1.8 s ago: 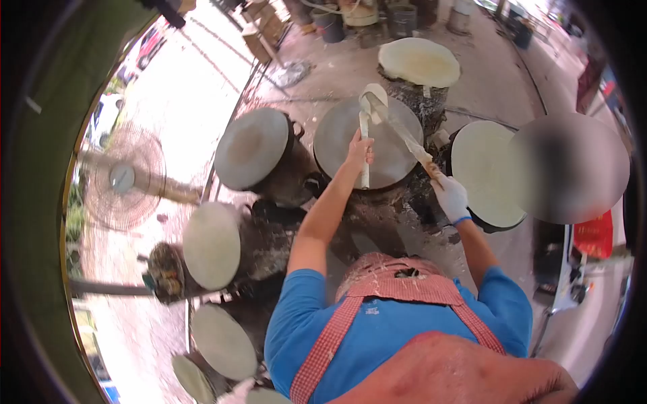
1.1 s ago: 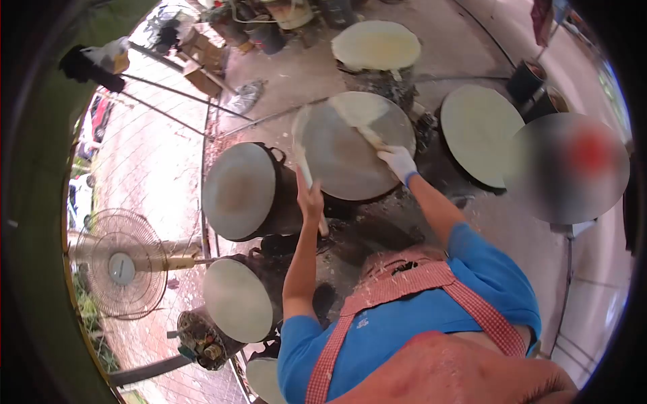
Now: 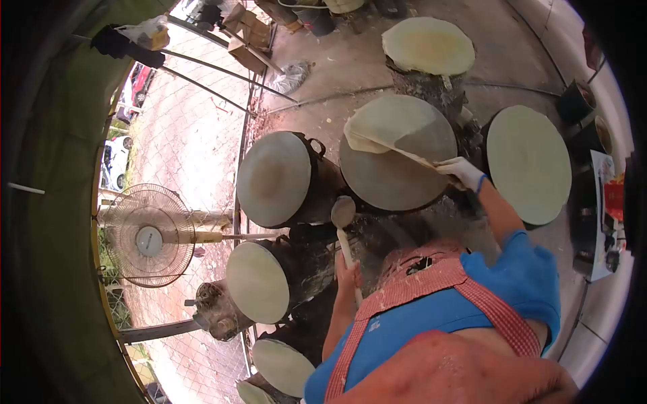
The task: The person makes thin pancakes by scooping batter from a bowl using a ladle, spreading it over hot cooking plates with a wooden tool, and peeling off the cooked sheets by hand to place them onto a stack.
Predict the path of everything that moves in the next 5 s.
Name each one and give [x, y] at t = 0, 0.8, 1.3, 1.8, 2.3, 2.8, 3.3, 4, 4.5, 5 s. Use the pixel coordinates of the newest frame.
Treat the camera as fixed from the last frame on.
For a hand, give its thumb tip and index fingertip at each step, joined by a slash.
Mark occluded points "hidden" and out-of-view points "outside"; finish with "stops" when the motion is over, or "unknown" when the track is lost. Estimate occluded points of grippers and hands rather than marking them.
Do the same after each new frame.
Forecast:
metal ladle with wooden handle: [345, 242] [355, 271] [358, 282] [362, 289] [350, 296] [345, 314] [356, 314] [372, 294] [372, 294] [350, 294]
long flat wooden spreader: [404, 154] [399, 156] [404, 133] [377, 143] [462, 188] [422, 211] [411, 230] [438, 194] [433, 171] [439, 187]
left hand: [358, 265]/[347, 251] [370, 285]/[362, 278] [369, 294]/[367, 290] [370, 302]/[370, 301] [351, 310]/[349, 318] [343, 333]/[350, 319] [358, 329]/[355, 338] [372, 310]/[369, 316] [374, 313]/[372, 320] [349, 304]/[346, 315]
right hand: [440, 169]/[437, 169] [445, 154]/[442, 156] [433, 138]/[426, 137] [427, 142]/[418, 141] [493, 241]/[495, 231] [435, 247]/[437, 241] [427, 247]/[430, 240] [452, 213]/[454, 208] [441, 193]/[441, 183] [455, 213]/[455, 204]

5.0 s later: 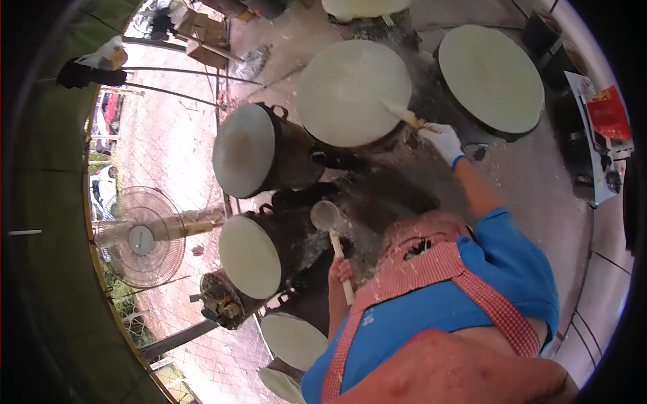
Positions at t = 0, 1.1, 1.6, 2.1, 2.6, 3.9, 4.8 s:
metal ladle with wooden handle: [335, 242] [333, 179] [364, 203] [389, 211] [361, 238] [483, 338] hidden
long flat wooden spreader: [398, 112] [390, 140] [458, 102] [504, 121] [297, 149] [459, 376] outside
left hand: [336, 253]/[335, 265] [346, 186]/[346, 191] [364, 216]/[365, 209] [386, 221]/[386, 230] [361, 250]/[358, 264] [481, 337]/[482, 335] unknown
right hand: [421, 134]/[421, 127] [432, 170]/[432, 163] [478, 151]/[481, 143] [516, 170]/[515, 164] [353, 158]/[344, 140] [440, 380]/[433, 378] outside

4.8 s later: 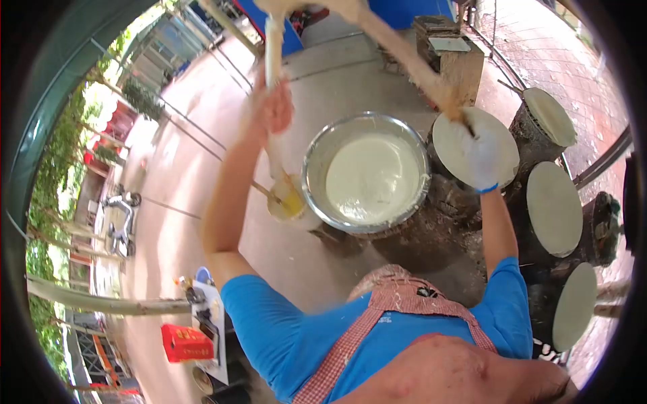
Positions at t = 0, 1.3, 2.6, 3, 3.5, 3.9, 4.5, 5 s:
metal ladle with wooden handle: [273, 66] [554, 403] [567, 349] [569, 346] [562, 345] [562, 343] [563, 335] [558, 328]
long flat wooden spreader: [409, 61] outside outside outside outside outside [550, 402] [550, 395]
left hand: [284, 80]/[283, 73] outside [562, 344]/[570, 345] [562, 348]/[569, 342] [554, 351]/[561, 342] [554, 350]/[559, 340] [553, 345]/[558, 334] [549, 337]/[555, 324]
right hand: [456, 126]/[459, 118] outside outside outside outside outside outside outside

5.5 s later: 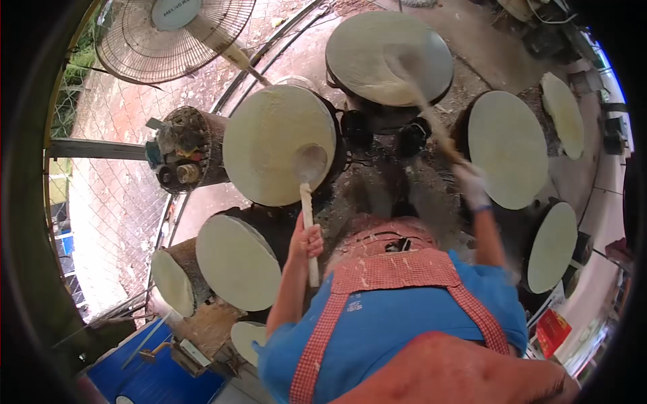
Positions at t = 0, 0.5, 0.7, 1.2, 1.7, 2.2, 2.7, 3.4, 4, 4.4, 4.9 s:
metal ladle with wooden handle: [306, 204] [304, 225] [302, 228] [321, 213] [319, 197] [320, 201] [317, 197] [354, 95] [351, 159] [339, 262] [349, 340]
long flat wooden spreader: [430, 116] [387, 125] [434, 108] [420, 104] [439, 99] [391, 70] [449, 77] [457, 91] [389, 116] [334, 164] [317, 265]
left hand: [317, 227]/[305, 207] [310, 256]/[312, 229] [304, 260]/[307, 234] [319, 236]/[318, 244] [324, 219]/[324, 207] [322, 219]/[323, 212] [316, 211]/[313, 231] [367, 103]/[357, 98] [348, 162]/[354, 157] [350, 270]/[345, 260] [356, 343]/[355, 341]
right hand: [457, 167]/[456, 160] [412, 148]/[414, 142] [441, 143]/[444, 137] [424, 129]/[426, 124] [448, 138]/[450, 132] [420, 101]/[421, 99] [455, 99]/[455, 97] [469, 124]/[471, 123] [434, 166]/[441, 151] [385, 173]/[386, 167] [362, 255]/[358, 245]

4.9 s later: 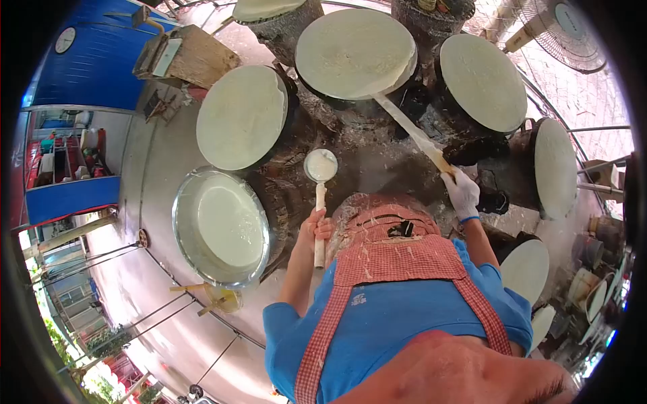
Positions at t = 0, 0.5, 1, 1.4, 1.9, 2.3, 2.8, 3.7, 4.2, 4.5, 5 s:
metal ladle with wooden handle: [320, 200] [326, 202] [305, 207] [292, 200] [288, 180] [285, 181] [288, 192] [239, 243] [253, 247] [206, 268] [122, 303]
long flat wooden spreader: [414, 133] [317, 113] [328, 11] outside outside outside outside [209, 120] [245, 218] [230, 227] [134, 233]
thin round pancake: [356, 54] [356, 54] [351, 34] outside outside outside outside stops
left hand: [321, 210]/[321, 208] [325, 213]/[325, 222] [305, 219]/[307, 221] [294, 213]/[296, 205] [295, 197]/[294, 186] [290, 193]/[293, 204] [296, 201]/[297, 194] [250, 250]/[244, 244] [255, 245]/[257, 248] [205, 265]/[211, 271] [139, 307]/[140, 307]
right hand: [446, 176]/[452, 169] [368, 112]/[365, 96] [376, 18]/[376, 13] outside outside outside outside [228, 93]/[229, 89] [256, 204]/[259, 192] [255, 222]/[258, 209] [185, 229]/[188, 221]

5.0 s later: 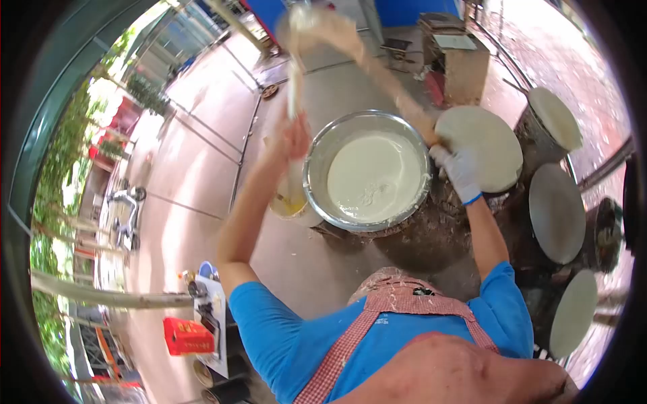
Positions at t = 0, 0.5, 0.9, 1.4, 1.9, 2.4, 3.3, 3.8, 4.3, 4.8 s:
metal ladle with wooden handle: [296, 86] [465, 160] [554, 249] [563, 192] [555, 173] [504, 191] [506, 201] [477, 227] [465, 236] [447, 229]
long flat wooden spreader: [392, 89] [503, 205] [546, 306] [577, 249] [574, 214] [577, 235] [568, 217] [559, 217] [562, 226] [557, 280]
left hand: [301, 111]/[301, 113] [451, 169]/[443, 180] [548, 247]/[554, 256] [553, 200]/[561, 185] [545, 183]/[554, 167] [488, 202]/[497, 186] [500, 221]/[503, 199] [472, 252]/[470, 229] [465, 261]/[458, 240] [438, 251]/[441, 231]
right hand: [433, 151]/[433, 150] [505, 258]/[500, 258] [525, 356]/[523, 360] [565, 285]/[567, 283] [565, 236]/[565, 234] [568, 257]/[566, 254] [574, 247]/[570, 244] [572, 253]/[568, 250] [579, 257]/[574, 257] [563, 321]/[560, 317]

